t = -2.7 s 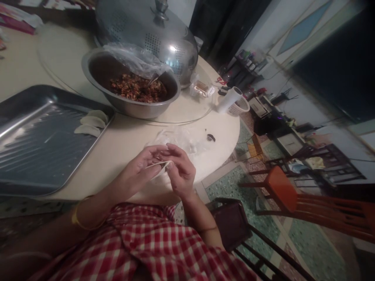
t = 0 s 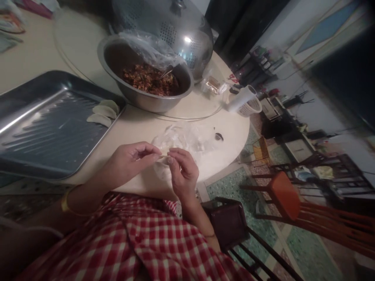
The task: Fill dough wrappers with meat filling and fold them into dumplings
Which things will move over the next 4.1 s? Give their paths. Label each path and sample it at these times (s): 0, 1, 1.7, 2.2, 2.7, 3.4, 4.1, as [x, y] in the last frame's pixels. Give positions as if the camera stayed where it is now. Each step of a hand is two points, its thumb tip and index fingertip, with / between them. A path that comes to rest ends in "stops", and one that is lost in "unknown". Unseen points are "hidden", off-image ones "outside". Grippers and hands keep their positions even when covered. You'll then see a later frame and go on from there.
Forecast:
pale filled dumpling: [164, 158] [162, 162] [160, 160] [159, 158] [170, 159] [170, 155] [179, 159]
left hand: [158, 156]/[159, 156] [157, 158]/[156, 160] [158, 157]/[157, 156] [160, 160]/[155, 156] [170, 153]/[173, 146] [176, 153]/[175, 147] [177, 160]/[175, 156]
right hand: [171, 159]/[166, 156] [159, 165]/[158, 161] [166, 159]/[159, 155] [170, 158]/[163, 151] [180, 153]/[176, 139] [176, 161]/[179, 156] [188, 165]/[190, 157]

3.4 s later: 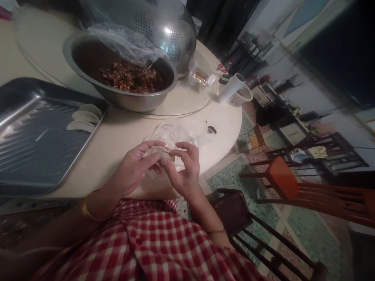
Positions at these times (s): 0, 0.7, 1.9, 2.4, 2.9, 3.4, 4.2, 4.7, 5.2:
pale filled dumpling: [158, 155] [167, 158] [170, 159] [168, 161] [168, 164] stops
left hand: [164, 152]/[163, 146] [166, 159]/[165, 155] [164, 157]/[166, 155] [170, 158]/[169, 156] [174, 164]/[171, 162] [175, 163]/[173, 161] [174, 163]/[171, 158] [172, 164]/[169, 151] [172, 169]/[169, 145]
right hand: [165, 160]/[168, 155] [177, 163]/[178, 155] [181, 158]/[177, 154] [178, 160]/[177, 162] [178, 160]/[174, 164] [177, 165]/[174, 164] [175, 165]/[169, 153] [171, 164]/[163, 158] [165, 169]/[168, 150]

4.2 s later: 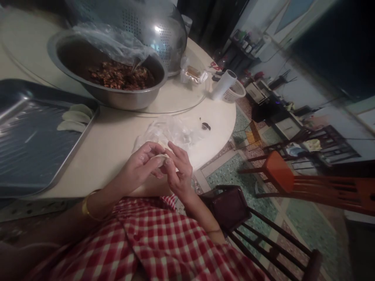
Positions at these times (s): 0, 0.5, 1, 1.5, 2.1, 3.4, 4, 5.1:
pale filled dumpling: [161, 160] [158, 160] [160, 161] [156, 164] [156, 162] [157, 157] [156, 158] [151, 157]
left hand: [166, 158]/[163, 153] [164, 159]/[161, 147] [163, 164]/[161, 141] [161, 161]/[167, 148] [162, 158]/[161, 148] [156, 151]/[154, 153] [156, 151]/[159, 150] [144, 156]/[148, 153]
right hand: [167, 161]/[160, 149] [162, 159]/[155, 153] [157, 164]/[159, 145] [160, 161]/[151, 155] [153, 169]/[153, 146] [152, 157]/[147, 144] [156, 155]/[156, 139] [162, 147]/[151, 140]

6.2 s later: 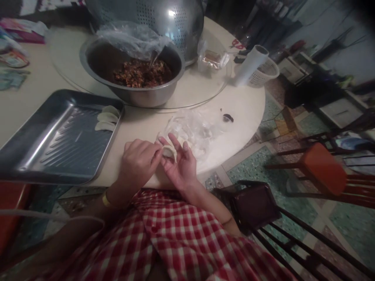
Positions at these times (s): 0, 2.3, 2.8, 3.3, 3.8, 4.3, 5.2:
pale filled dumpling: [168, 152] [105, 179] [113, 176] [110, 168] [105, 172] [112, 163] [116, 157]
left hand: [162, 150]/[159, 155] [77, 191]/[90, 180] [97, 188]/[108, 178] [95, 190]/[107, 183] [89, 182]/[94, 171] [92, 169]/[93, 169] [94, 165]/[92, 166]

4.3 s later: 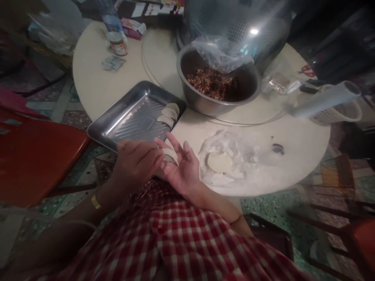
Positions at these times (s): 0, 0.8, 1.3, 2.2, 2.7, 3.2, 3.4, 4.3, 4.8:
pale filled dumpling: [169, 155] [173, 151] [174, 152] [161, 125] [162, 126] [164, 126] [161, 126] stops
left hand: [159, 156]/[161, 157] [160, 152]/[158, 153] [167, 154]/[172, 153] [159, 125]/[159, 125] unknown
right hand: [183, 141]/[168, 135] [189, 137]/[176, 130] [185, 140]/[172, 131] [226, 140]/[213, 129] [226, 143]/[213, 130] [226, 144]/[214, 131] [226, 145]/[214, 132] [227, 145]/[215, 134] [272, 179]/[268, 157]

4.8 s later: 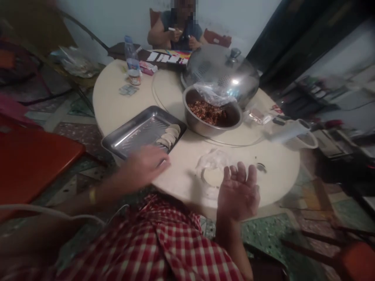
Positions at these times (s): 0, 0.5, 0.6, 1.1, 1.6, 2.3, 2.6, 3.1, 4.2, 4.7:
left hand: [169, 164]/[167, 163] [200, 182]/[199, 182] [198, 178]/[196, 180] [210, 168]/[211, 165] [216, 169]/[216, 166] [218, 171]/[217, 169] [218, 170]/[218, 167] [218, 169]/[218, 167] [217, 169]/[217, 167] [214, 171]/[215, 169]
right hand: [255, 185]/[250, 168] [254, 210]/[253, 203] [250, 205]/[249, 200] [234, 188]/[232, 181] [225, 178]/[223, 172] [221, 174]/[218, 171] stops

